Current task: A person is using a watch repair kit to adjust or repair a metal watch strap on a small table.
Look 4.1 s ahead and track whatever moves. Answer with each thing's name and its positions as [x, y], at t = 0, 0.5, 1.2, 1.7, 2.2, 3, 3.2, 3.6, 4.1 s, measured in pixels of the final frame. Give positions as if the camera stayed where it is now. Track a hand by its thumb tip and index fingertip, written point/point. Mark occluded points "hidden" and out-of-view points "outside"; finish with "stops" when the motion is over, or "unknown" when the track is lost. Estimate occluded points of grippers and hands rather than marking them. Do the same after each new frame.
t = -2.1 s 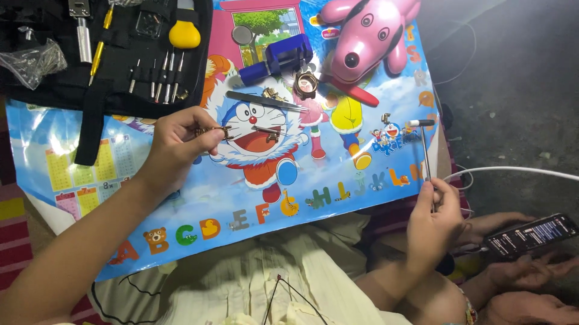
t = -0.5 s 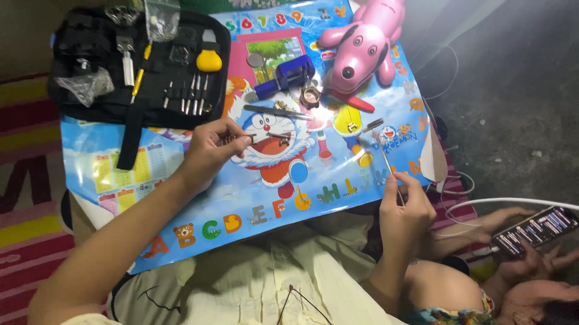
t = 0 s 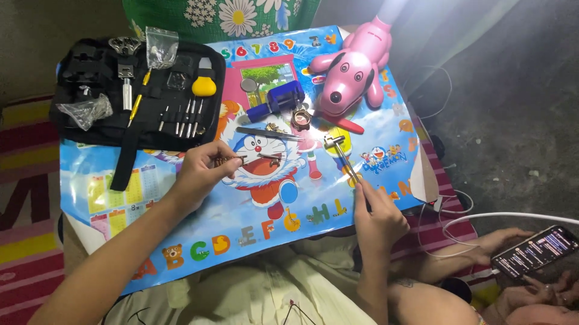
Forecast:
small metal watch hammer: [347, 166] [340, 156] [334, 150] [339, 152] [350, 137] stops
dark metal tweezers: [270, 135] [270, 135] [270, 135] [270, 135] [270, 135] [270, 135] [270, 135] [267, 136] [285, 129]
right hand: [360, 185]/[361, 182] [351, 176]/[351, 168] [339, 169]/[362, 145] [348, 178]/[366, 152] [378, 155]/[414, 118] [261, 136]/[248, 131] [267, 132]/[258, 127] [272, 131]/[268, 131] [289, 123]/[274, 105]

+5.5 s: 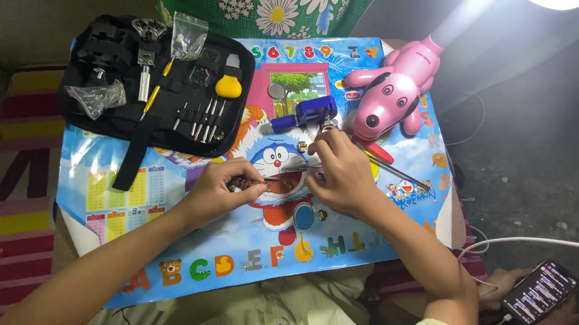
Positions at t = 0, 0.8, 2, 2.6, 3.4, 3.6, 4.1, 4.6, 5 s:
right hand: [313, 170]/[311, 155] [278, 134]/[281, 138] [310, 176]/[284, 174] [271, 180]/[253, 185] [265, 178]/[254, 180] [261, 178]/[254, 177] [265, 175]/[259, 174] [266, 173]/[261, 172] [267, 172]/[257, 176]

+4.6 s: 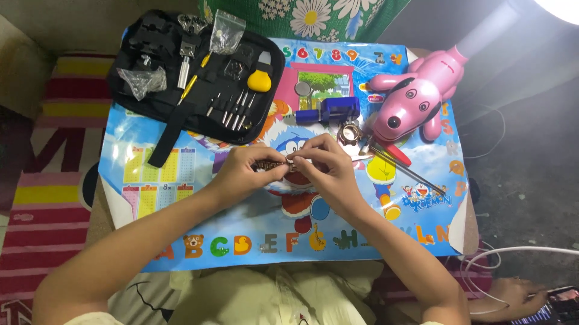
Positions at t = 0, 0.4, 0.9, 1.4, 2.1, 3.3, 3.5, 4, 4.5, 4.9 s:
right hand: [295, 159]/[289, 158] [296, 158]/[287, 161] [297, 160]/[290, 163] [292, 166]/[285, 160] [292, 164]/[288, 163] [337, 155]/[331, 138] [334, 157]/[328, 141] [327, 163]/[320, 158] [330, 163]/[323, 158] [333, 157]/[327, 151]

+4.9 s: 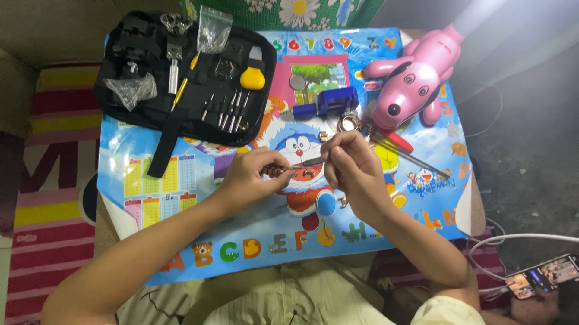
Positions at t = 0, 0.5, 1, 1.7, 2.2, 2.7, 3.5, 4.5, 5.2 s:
metal link watch strap: [276, 170] [275, 170] [277, 171] [282, 174] [284, 172] [282, 175] [277, 174] [282, 177] [284, 182]
left hand: [291, 176]/[289, 175] [291, 176]/[287, 172] [292, 178]/[289, 175] [299, 180]/[293, 175] [300, 182]/[292, 176] [301, 184]/[294, 178] [302, 183]/[284, 180] [297, 185]/[295, 179] [299, 187]/[297, 179]
right hand: [337, 152]/[331, 147] [320, 156]/[315, 150] [307, 159]/[304, 153] [302, 167]/[299, 162] [302, 170]/[301, 164] [303, 169]/[295, 167] [287, 171]/[282, 174] [561, 54]/outside [319, 171]/[315, 174]

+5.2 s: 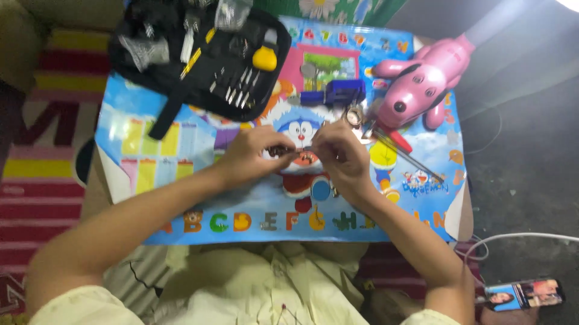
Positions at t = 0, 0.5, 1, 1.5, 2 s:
right hand: [317, 143]/[313, 145] [313, 146]/[308, 145] [323, 143]/[315, 141] [329, 146]/[312, 138] [322, 145]/[309, 135]

